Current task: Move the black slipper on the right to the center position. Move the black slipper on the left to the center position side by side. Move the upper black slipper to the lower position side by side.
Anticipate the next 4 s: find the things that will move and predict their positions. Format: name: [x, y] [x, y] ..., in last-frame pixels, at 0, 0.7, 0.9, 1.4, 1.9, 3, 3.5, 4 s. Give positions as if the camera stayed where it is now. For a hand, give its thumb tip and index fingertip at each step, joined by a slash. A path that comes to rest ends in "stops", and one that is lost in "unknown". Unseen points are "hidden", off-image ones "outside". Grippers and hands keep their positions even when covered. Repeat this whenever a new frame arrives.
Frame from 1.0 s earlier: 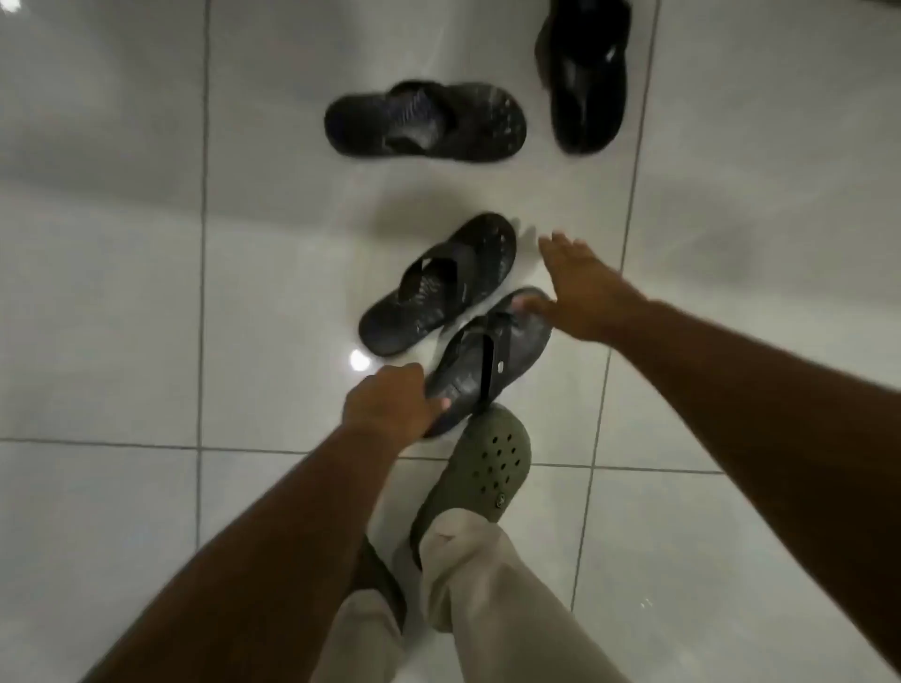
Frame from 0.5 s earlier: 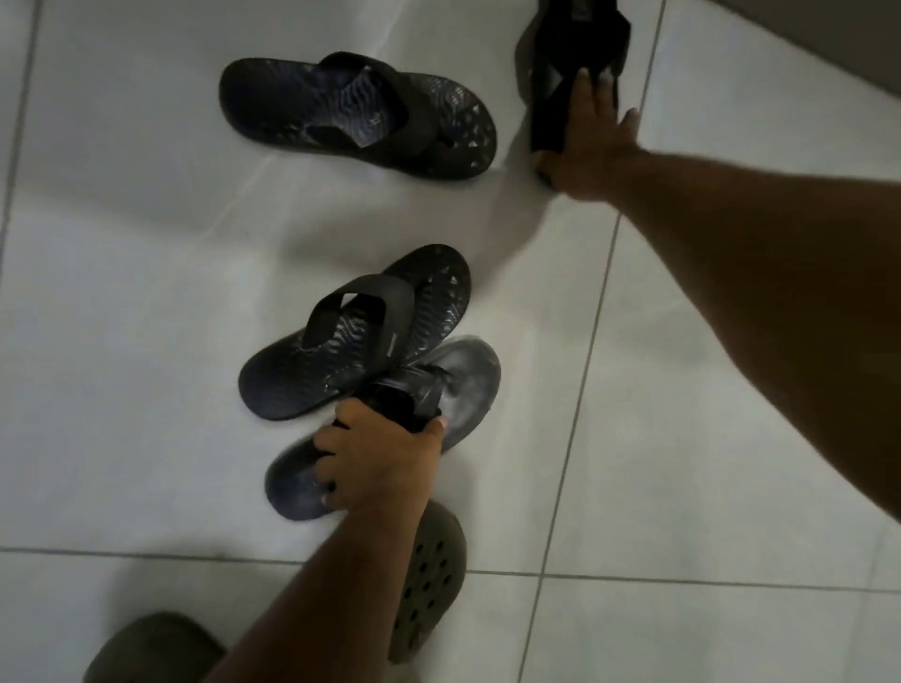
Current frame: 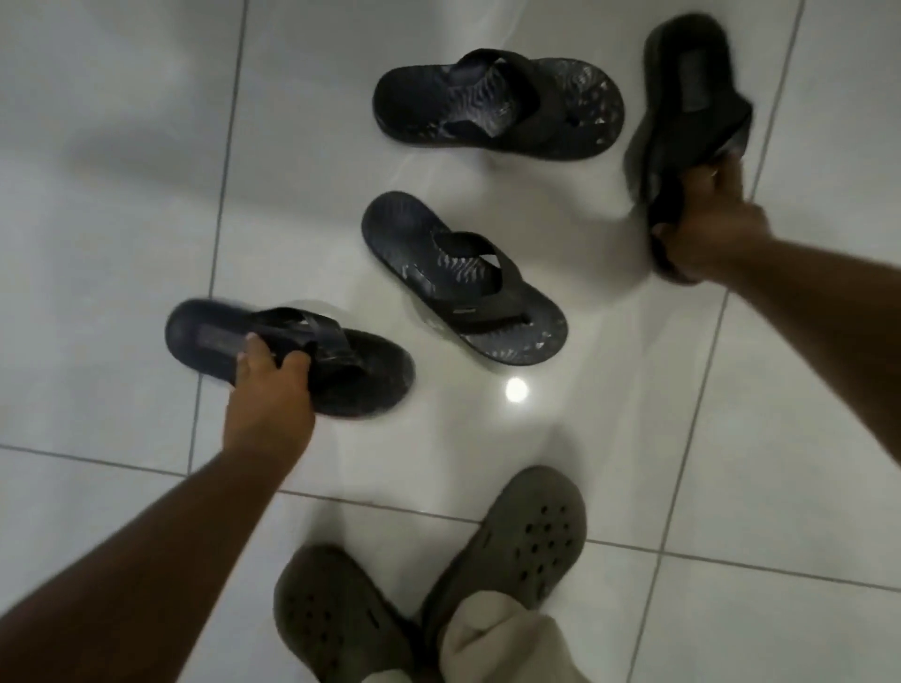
dark slipper with rectangular insole label: [290, 358] [264, 378] [240, 374] [234, 368] [244, 355] [282, 335] stops
dark slipper with rectangular insole label: [693, 146] [604, 261] [371, 252] [383, 350] [367, 356] [379, 332] stops
black flip-flop with white patterned insole: [466, 280] [466, 280] [466, 280] [466, 280] [466, 280] [502, 261] [568, 278] [566, 287]
black flip-flop with white patterned insole: [498, 106] [498, 106] [498, 106] [498, 106] [498, 106] [634, 167] [663, 262] [665, 283]
left hand: [293, 393]/[293, 369] [279, 434]/[261, 413] [246, 433]/[243, 400] [247, 436]/[236, 400] [254, 428]/[255, 376] [535, 323]/[513, 262] [592, 336]/[568, 275] [561, 355]/[564, 279]
right hand: [656, 231]/[689, 165] [555, 317]/[584, 281] [366, 345]/[392, 298] [349, 415]/[382, 382] [315, 406]/[345, 369] [659, 236]/[663, 197] [636, 340]/[649, 273] [616, 357]/[648, 290]

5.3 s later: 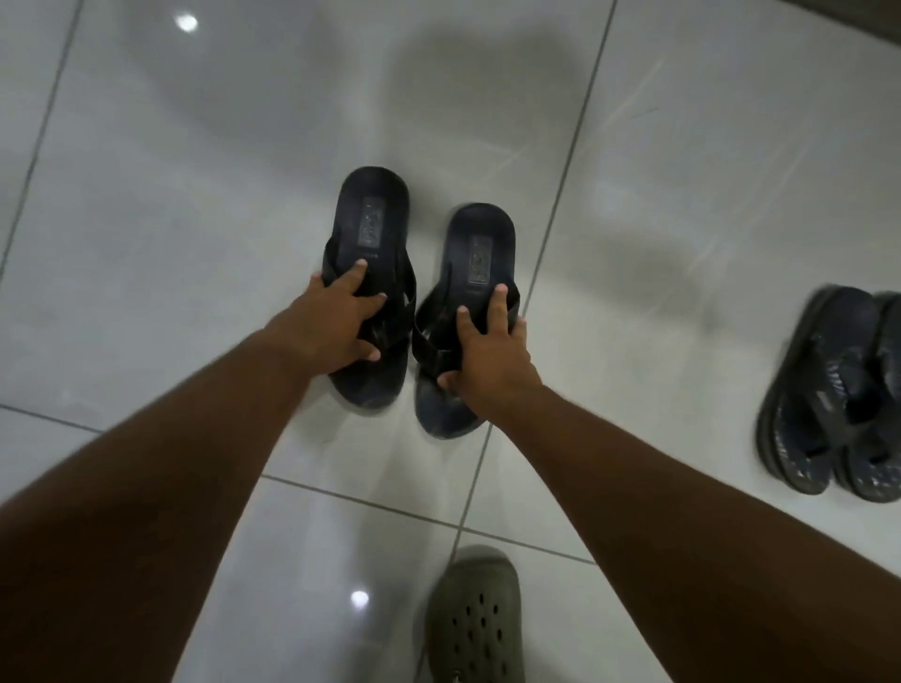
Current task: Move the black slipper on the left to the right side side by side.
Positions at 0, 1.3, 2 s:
dark slipper with rectangular insole label: [369, 287] [576, 369] hidden
dark slipper with rectangular insole label: [466, 320] [603, 360] hidden
black flip-flop with white patterned insole: [821, 389] outside outside
black flip-flop with white patterned insole: [880, 400] outside outside
left hand: [378, 353]/[383, 291] [827, 458]/[850, 370] outside
right hand: [442, 377]/[460, 307] [862, 456]/[882, 391] outside

